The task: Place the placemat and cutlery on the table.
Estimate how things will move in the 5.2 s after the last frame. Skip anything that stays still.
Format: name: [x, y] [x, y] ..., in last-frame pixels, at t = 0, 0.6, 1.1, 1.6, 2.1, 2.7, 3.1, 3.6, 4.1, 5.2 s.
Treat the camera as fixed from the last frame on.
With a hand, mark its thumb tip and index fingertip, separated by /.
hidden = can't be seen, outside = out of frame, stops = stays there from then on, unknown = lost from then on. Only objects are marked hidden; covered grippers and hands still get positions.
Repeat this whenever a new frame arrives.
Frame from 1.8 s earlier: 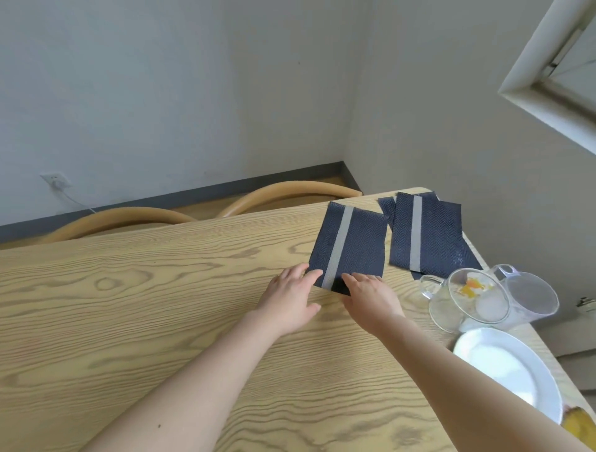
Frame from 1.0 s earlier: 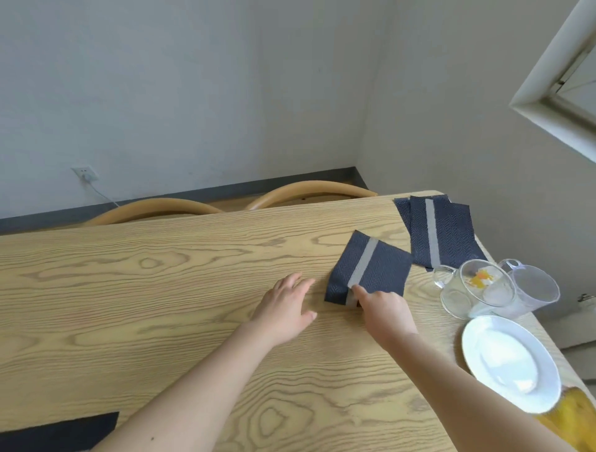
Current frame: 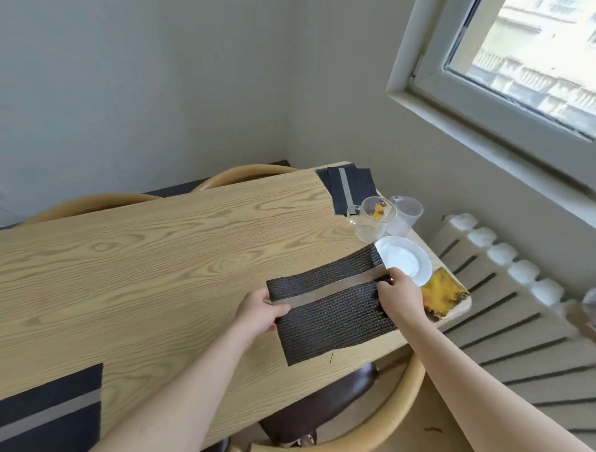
dark placemat with grey stripe: [331, 304] [322, 335] [329, 337] [333, 326] stops
dark placemat with grey stripe: [354, 190] [354, 190] [354, 190] [354, 190] [354, 190] [356, 189] [346, 191] [342, 198] [326, 202] [297, 208]
left hand: [290, 307]/[286, 302] [289, 337]/[269, 291] [303, 362]/[311, 313] [312, 312]/[312, 272] [325, 211]/[319, 182] [317, 207]/[311, 187] [314, 212]/[307, 192] [305, 218]/[298, 199] [293, 225]/[286, 206] [258, 220]/[235, 189]
right hand: [385, 287]/[375, 277] [369, 326]/[362, 294] [335, 350]/[342, 309] [337, 293]/[337, 272] [337, 205]/[333, 193] [341, 212]/[332, 196] [331, 216]/[326, 214] [328, 218]/[321, 206] [333, 227]/[327, 231] [324, 172]/[311, 171]

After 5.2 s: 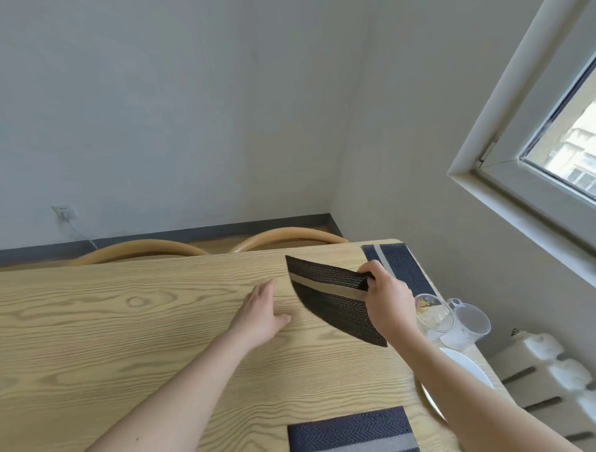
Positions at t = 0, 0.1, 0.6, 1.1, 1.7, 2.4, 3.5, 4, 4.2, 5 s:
dark placemat with grey stripe: [337, 298] [321, 304] [265, 323] [171, 340] [123, 316] [121, 306] [114, 306] [107, 305] stops
left hand: [293, 315]/[274, 272] [286, 313]/[260, 269] [200, 313]/[201, 315] [81, 333]/[85, 337] [46, 329]/[47, 298] [81, 348]/[86, 317] [95, 344]/[97, 306] [134, 323]/[142, 289] [180, 324]/[190, 285] [353, 313]/[356, 281]
right hand: [376, 276]/[361, 270] [366, 274]/[350, 272] [298, 289]/[304, 281] [199, 353]/[209, 338] [145, 327]/[141, 304] [121, 333]/[121, 313] [131, 316]/[128, 300] [154, 306]/[153, 291] [209, 312]/[208, 295] [391, 303]/[380, 293]

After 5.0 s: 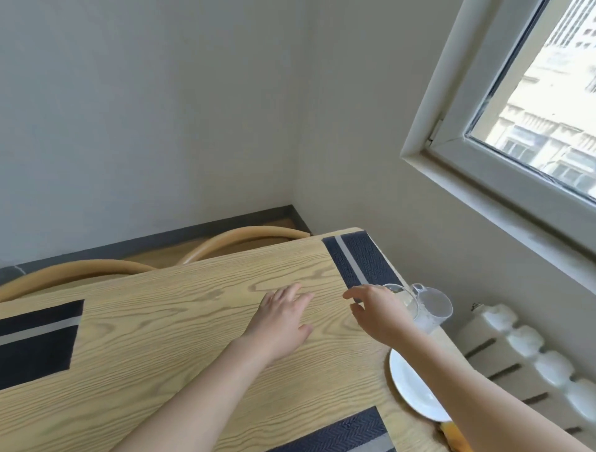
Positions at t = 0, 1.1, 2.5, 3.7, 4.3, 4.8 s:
dark placemat with grey stripe: [361, 263] [350, 273] [295, 293] [265, 288] [266, 285] [265, 279]
left hand: [314, 319]/[315, 283] [302, 307]/[301, 280] [257, 297]/[235, 277] [255, 313]/[258, 287] [260, 319]/[260, 294] [261, 325]/[260, 296]
right hand: [354, 301]/[342, 291] [331, 302]/[329, 291] [346, 257]/[328, 253] [314, 302]/[301, 282] [300, 304]/[293, 286] [304, 310]/[293, 289]

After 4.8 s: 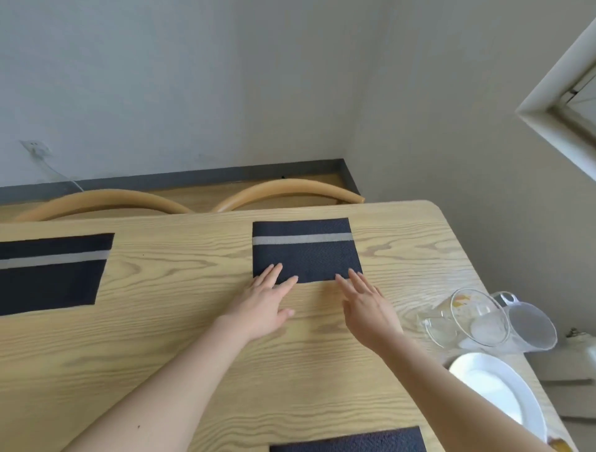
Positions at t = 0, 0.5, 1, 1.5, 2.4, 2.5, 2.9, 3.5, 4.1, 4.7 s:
dark placemat with grey stripe: [352, 444] [352, 444] [353, 431] [340, 425] [312, 439] stops
clear glass mug with yellow print: [467, 320] [467, 320] [467, 320] [467, 320] [472, 326] [471, 325] [453, 284] [476, 277] [491, 276] [492, 289]
translucent plastic measuring cup: [521, 328] [521, 328] [521, 328] [521, 328] [521, 328] [521, 328] [513, 329] [510, 322] [506, 317] [512, 330]
left hand: [294, 307]/[298, 272] [292, 435]/[302, 384] outside outside [450, 329]/[443, 305] [446, 320]/[436, 315] [431, 289]/[420, 293] [442, 279]/[440, 277] [457, 287]/[451, 263] [401, 379]/[399, 338]
right hand: [348, 299]/[338, 270] [348, 392]/[332, 354] outside outside [520, 354]/[556, 309] [508, 347]/[549, 304] [529, 348]/[510, 299] [495, 332]/[529, 299] [494, 330]/[530, 289] [498, 420]/[501, 386]

